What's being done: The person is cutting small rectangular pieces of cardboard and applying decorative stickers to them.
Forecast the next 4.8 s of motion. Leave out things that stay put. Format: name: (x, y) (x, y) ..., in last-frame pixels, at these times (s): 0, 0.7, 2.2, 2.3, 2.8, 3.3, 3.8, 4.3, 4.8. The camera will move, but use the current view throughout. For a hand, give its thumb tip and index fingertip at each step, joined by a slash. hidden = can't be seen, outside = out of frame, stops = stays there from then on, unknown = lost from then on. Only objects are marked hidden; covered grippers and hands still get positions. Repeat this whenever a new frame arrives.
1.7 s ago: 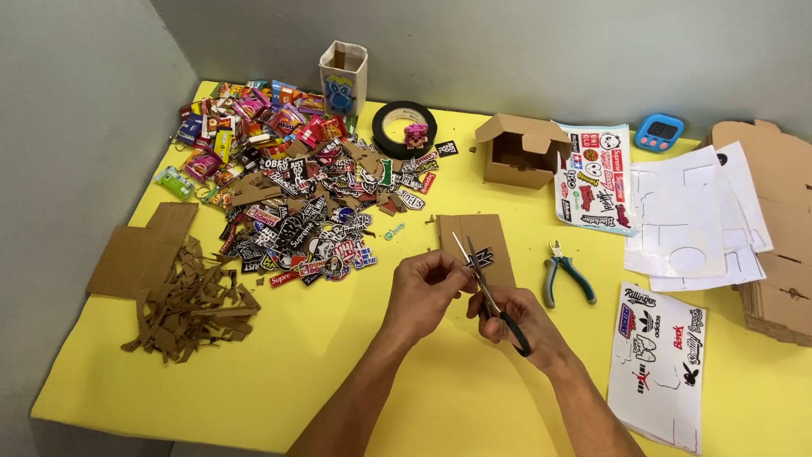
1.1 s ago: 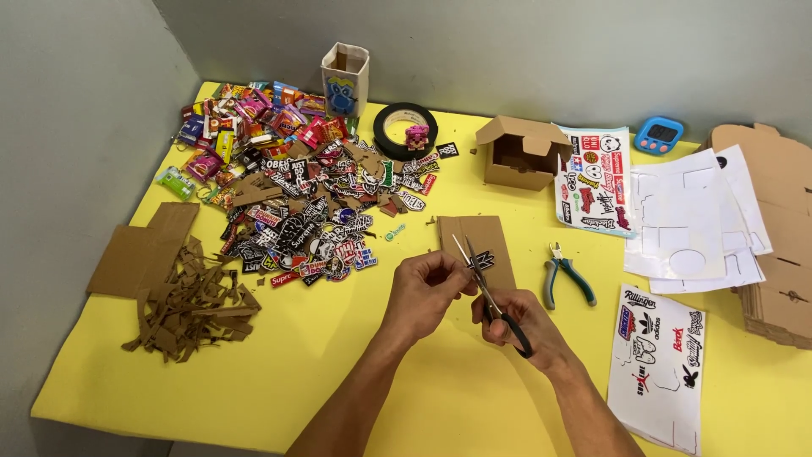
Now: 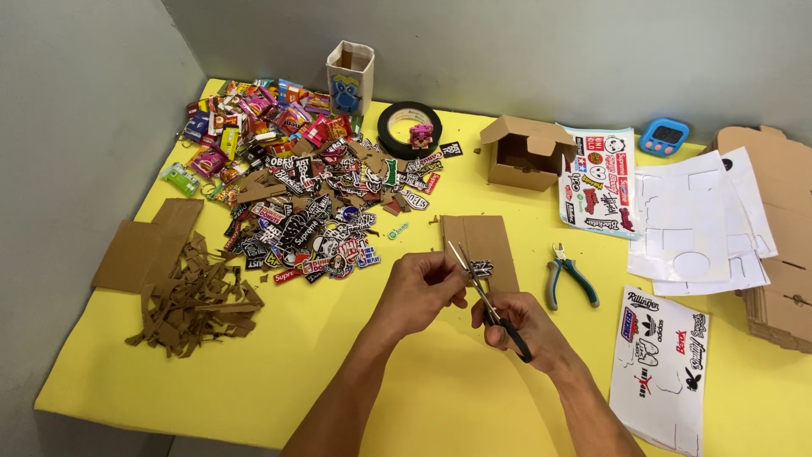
left hand: (464, 281)/(464, 290) (467, 282)/(466, 289) (474, 272)/(467, 285) (476, 272)/(468, 285) stops
right hand: (483, 336)/(477, 327) (489, 336)/(480, 330) (501, 328)/(478, 330) (502, 328)/(479, 330) (503, 328)/(483, 329) (500, 327)/(484, 327) (485, 323)/(484, 327) (478, 320)/(485, 327) (487, 324)/(485, 325)

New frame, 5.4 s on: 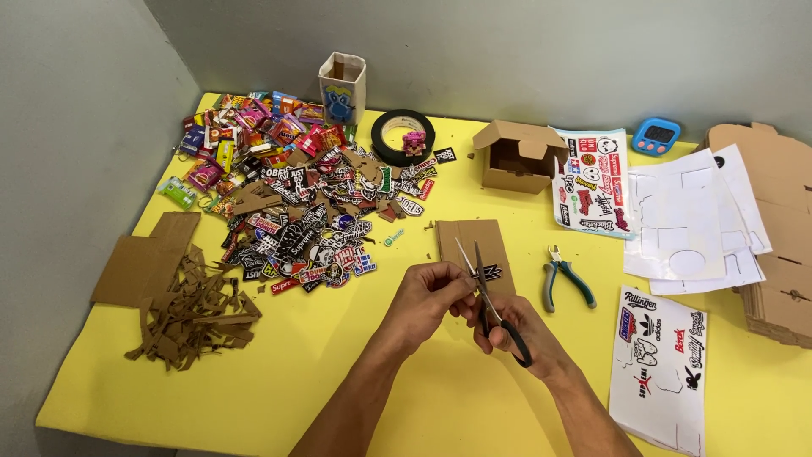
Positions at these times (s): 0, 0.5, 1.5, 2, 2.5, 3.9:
black-handled scissors: (485, 294) (482, 293) (531, 274) (550, 273) (555, 275) (544, 273)
left hand: (475, 283)/(468, 298) (475, 283)/(467, 299) (465, 276)/(466, 282) (483, 298)/(484, 305) (485, 300)/(485, 304) (477, 298)/(482, 296)
right hand: (495, 334)/(477, 331) (490, 336)/(481, 331) (494, 304)/(505, 288) (501, 289)/(529, 280) (500, 286)/(532, 286) (497, 289)/(522, 282)

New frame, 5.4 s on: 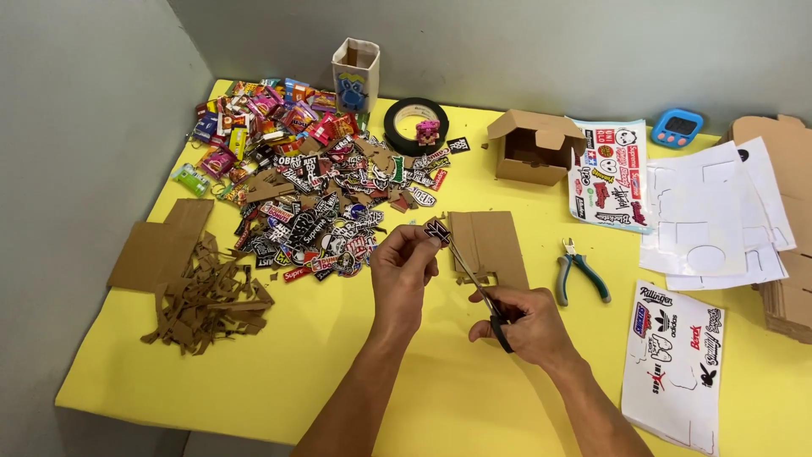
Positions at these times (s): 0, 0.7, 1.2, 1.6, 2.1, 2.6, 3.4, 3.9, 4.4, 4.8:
black-handled scissors: (476, 283) (480, 281) (478, 282) (478, 282) (475, 285) (478, 287) (503, 289) (493, 288) stops
small cardboard piece with black-and-white sticker: (438, 232) (443, 235) (443, 235) (441, 234) (439, 237) (433, 233) (454, 246) (479, 252) (486, 255) (488, 256)
left hand: (435, 245)/(435, 246) (438, 248)/(439, 246) (439, 249)/(437, 248) (437, 247)/(435, 246) (436, 247)/(433, 247) (429, 243)/(425, 244) (448, 257)/(446, 250) (470, 260)/(457, 247) (475, 264)/(458, 252) (477, 265)/(458, 254)
right hand: (465, 334)/(473, 305) (468, 327)/(473, 301) (469, 325)/(475, 305) (466, 327)/(471, 305) (469, 327)/(475, 306) (471, 329)/(477, 307) (479, 317)/(481, 295) (486, 331)/(474, 309) stops

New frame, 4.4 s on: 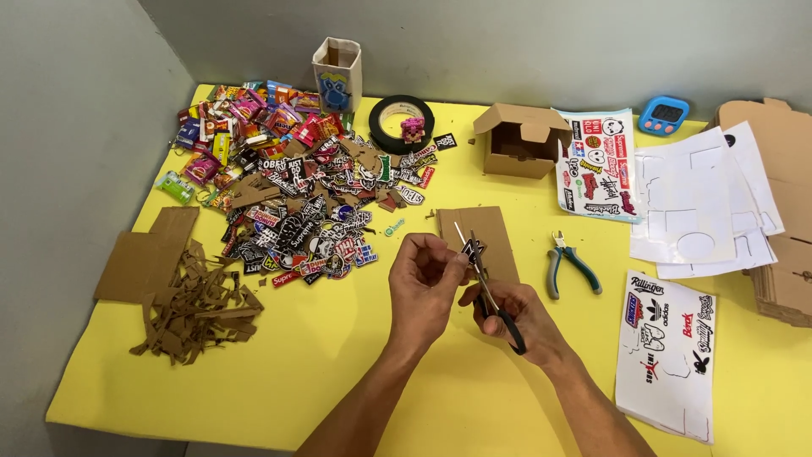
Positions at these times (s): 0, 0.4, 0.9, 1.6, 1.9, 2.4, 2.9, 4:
left hand: (462, 259)/(445, 248) (465, 260)/(446, 250) (465, 259)/(447, 251) (465, 260)/(449, 249) (465, 261)/(449, 249) (477, 267)/(468, 252) (472, 271)/(452, 235) (474, 267)/(453, 224)
right hand: (481, 323)/(466, 304) (481, 323)/(467, 307) (479, 322)/(469, 310) (482, 326)/(470, 306) (478, 326)/(469, 307) (494, 322)/(471, 312) (499, 330)/(470, 309) (493, 327)/(470, 307)

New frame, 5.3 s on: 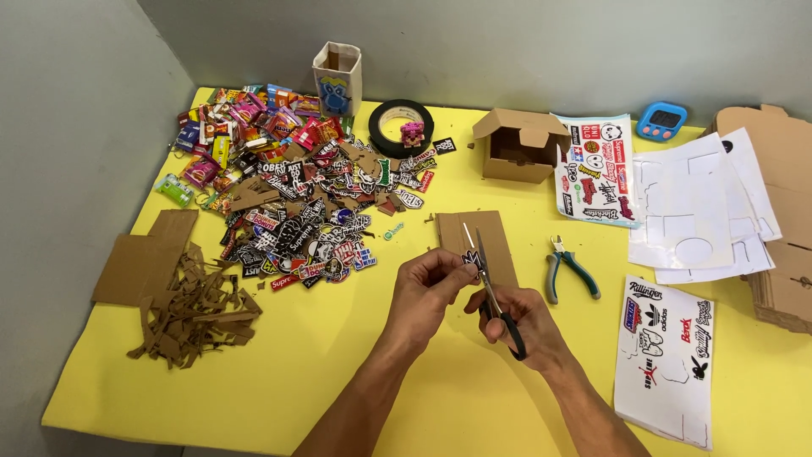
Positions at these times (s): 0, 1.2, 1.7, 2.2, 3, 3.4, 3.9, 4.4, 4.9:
black-handled scissors: (487, 287) (484, 284) (483, 283) (513, 274) (544, 262) (550, 265) (553, 262) (509, 272) (485, 284)
small cardboard piece with black-and-white sticker: (471, 259) (466, 258) (466, 258) (470, 261) (488, 272) (489, 277) (492, 271) (459, 250) (461, 253)
left hand: (475, 272)/(472, 275) (470, 270)/(467, 273) (469, 269)/(465, 274) (471, 271)/(467, 276) (489, 281)/(485, 281) (487, 289)/(489, 288) (490, 281)/(489, 267) (458, 255)/(461, 241) (461, 257)/(455, 252)
right hand: (487, 327)/(471, 312) (469, 329)/(467, 314) (461, 329)/(465, 314) (478, 307)/(484, 289) (491, 287)/(509, 275) (493, 284)/(516, 272) (500, 280)/(522, 269) (478, 294)/(485, 282) (470, 315)/(465, 304)

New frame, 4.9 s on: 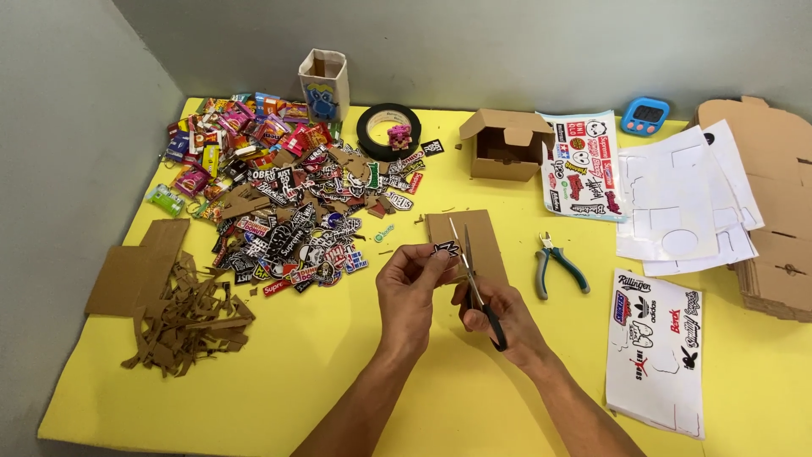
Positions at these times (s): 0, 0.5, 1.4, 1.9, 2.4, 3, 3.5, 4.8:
left hand: (446, 254)/(441, 249) (455, 261)/(448, 263) (456, 262)/(447, 267) (455, 260)/(446, 262) stops
right hand: (458, 311)/(453, 301) (456, 309)/(457, 311) (462, 310)/(466, 316) (465, 312)/(472, 317) (466, 312)/(466, 316) (469, 315)/(464, 312) (471, 317)/(465, 311) (474, 322)/(466, 318)

